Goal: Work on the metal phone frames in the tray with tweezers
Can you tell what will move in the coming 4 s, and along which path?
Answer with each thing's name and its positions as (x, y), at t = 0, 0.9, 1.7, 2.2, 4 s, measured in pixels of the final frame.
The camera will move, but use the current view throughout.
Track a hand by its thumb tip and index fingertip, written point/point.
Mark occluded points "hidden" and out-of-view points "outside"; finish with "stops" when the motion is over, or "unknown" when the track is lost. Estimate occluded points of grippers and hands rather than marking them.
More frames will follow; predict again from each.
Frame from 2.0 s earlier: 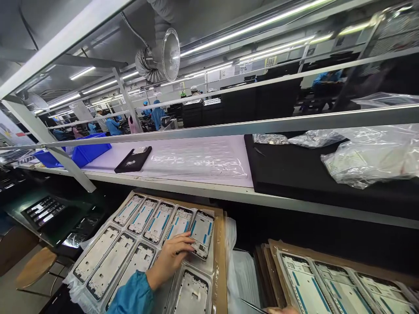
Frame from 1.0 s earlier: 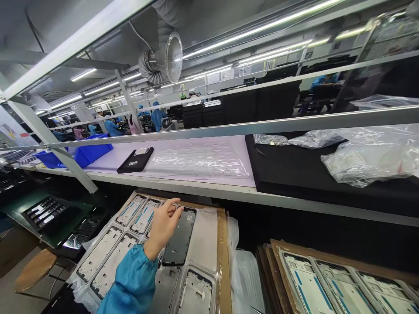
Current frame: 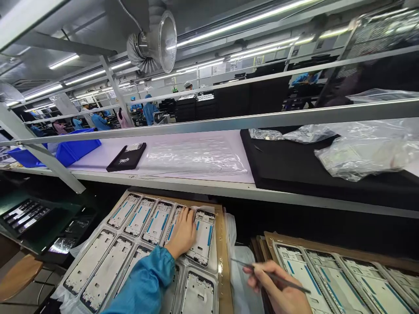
metal tweezers: hidden (233, 218) (225, 216) (220, 215) hidden
metal phone frame: (202, 237) (210, 242) (209, 243) (209, 242) hidden
left hand: (194, 224)/(194, 211) (203, 230)/(201, 214) (201, 225)/(203, 213) (202, 225)/(205, 214) (108, 171)/(111, 172)

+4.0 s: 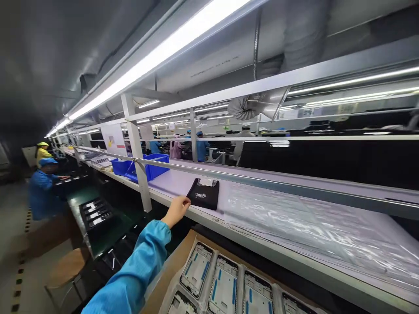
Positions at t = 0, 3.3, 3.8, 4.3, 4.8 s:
metal phone frame: (181, 305) (181, 305) outside outside outside
left hand: (188, 203)/(190, 204) outside/(175, 302) outside/(175, 310) outside/(178, 298) (169, 313)/(177, 289)

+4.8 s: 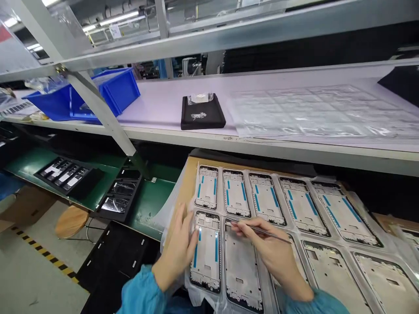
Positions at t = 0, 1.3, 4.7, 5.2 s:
metal tweezers: (263, 232) (231, 224) hidden hidden
right hand: (238, 224)/(235, 226) (216, 219)/(214, 222) unknown

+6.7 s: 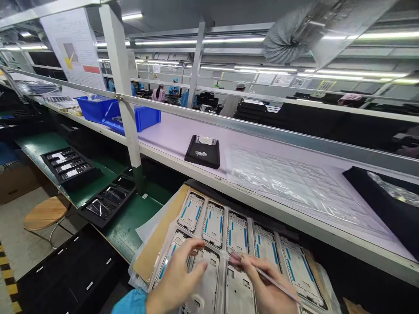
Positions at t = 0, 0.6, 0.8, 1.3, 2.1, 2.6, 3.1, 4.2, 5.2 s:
metal tweezers: (265, 276) (253, 262) (256, 261) (239, 262) (228, 263) (224, 262) (223, 263) stops
metal phone frame: (203, 281) (195, 258) (211, 288) (204, 290) (200, 296) (198, 297) stops
left hand: (208, 268)/(207, 246) (189, 268)/(198, 239) (195, 268)/(197, 242) (195, 264)/(202, 243) (192, 263)/(202, 250) (192, 264)/(198, 252) (190, 265)/(198, 251) (188, 263)/(197, 251) (186, 265)/(196, 249)
right hand: (239, 260)/(236, 263) (243, 251)/(235, 251) (243, 251)/(234, 251) (224, 253)/(218, 257) (214, 255)/(210, 260) (211, 255)/(207, 261) (211, 256)/(208, 264) (210, 257)/(206, 263) (211, 260)/(207, 264)

